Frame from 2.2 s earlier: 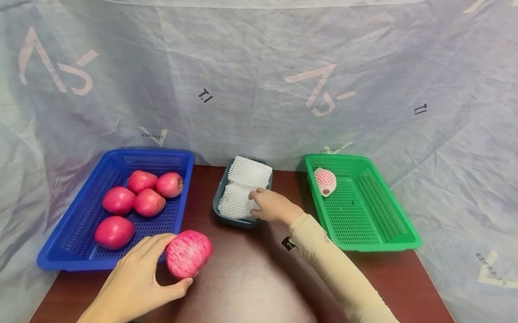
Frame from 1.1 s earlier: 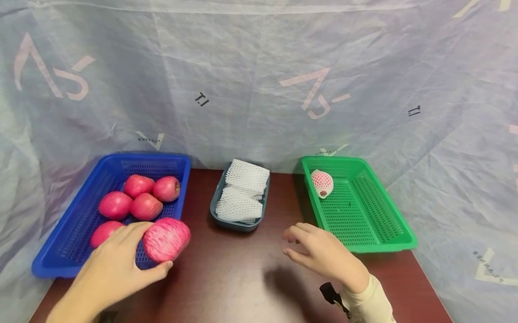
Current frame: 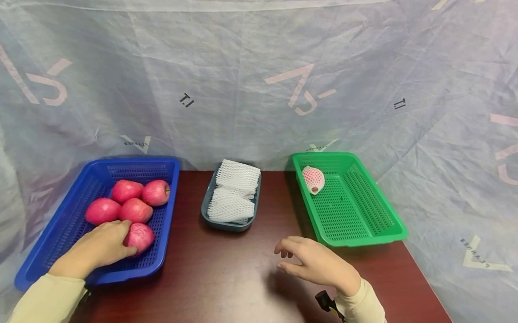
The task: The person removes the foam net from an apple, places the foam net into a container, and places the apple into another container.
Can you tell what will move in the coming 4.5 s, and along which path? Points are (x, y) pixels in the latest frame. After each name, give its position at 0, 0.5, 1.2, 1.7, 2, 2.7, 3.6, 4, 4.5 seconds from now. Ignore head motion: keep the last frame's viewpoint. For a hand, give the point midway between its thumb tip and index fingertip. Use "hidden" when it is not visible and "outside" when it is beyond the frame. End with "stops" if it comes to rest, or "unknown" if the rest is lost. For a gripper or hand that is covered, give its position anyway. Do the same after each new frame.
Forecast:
red apple with yellow patch: (314, 180) (314, 180) (314, 180) (314, 180) (314, 180) (312, 180) (305, 210) (290, 241) (274, 252)
white foam net: (313, 179) (313, 179) (313, 179) (313, 179) (313, 179) (311, 180) (303, 209) (287, 240) (271, 251)
left hand: (133, 242) (144, 254) (157, 269) (154, 274) (156, 275) (156, 277) (159, 276) (162, 274) (192, 252)
right hand: (278, 261) (277, 263) (287, 244) (317, 177) (318, 170) (313, 181) (310, 208) (296, 238) (279, 248)

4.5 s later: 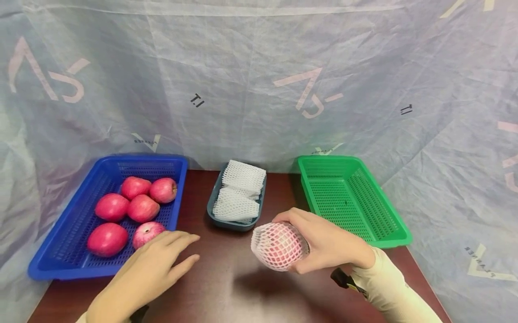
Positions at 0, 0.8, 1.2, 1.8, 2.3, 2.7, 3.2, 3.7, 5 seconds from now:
red apple with yellow patch: (279, 247) (257, 252) (251, 249) (237, 247) (233, 246) (222, 243) (206, 252) (195, 256) (186, 252)
white foam net: (277, 246) (255, 253) (248, 250) (237, 247) (239, 247) (254, 242) (247, 193) (233, 194) (242, 198)
left hand: (198, 248) (246, 254) (241, 251) (229, 252) (225, 249) (219, 246) (203, 256) (193, 259) (183, 255)
right hand: (283, 247) (258, 252) (251, 249) (260, 245) (272, 246) (283, 238) (272, 198) (244, 195) (278, 233)

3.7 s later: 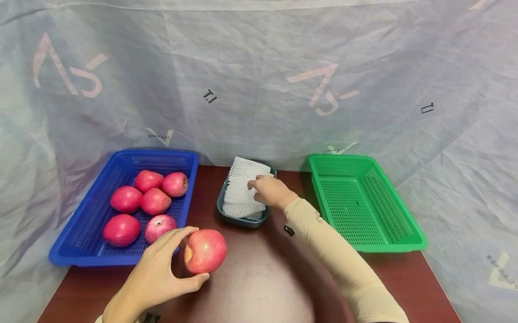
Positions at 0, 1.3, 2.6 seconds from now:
red apple with yellow patch: (205, 251) (196, 247) (170, 205)
left hand: (203, 254) (193, 249) (169, 207)
right hand: (254, 192) (287, 232) (290, 247)

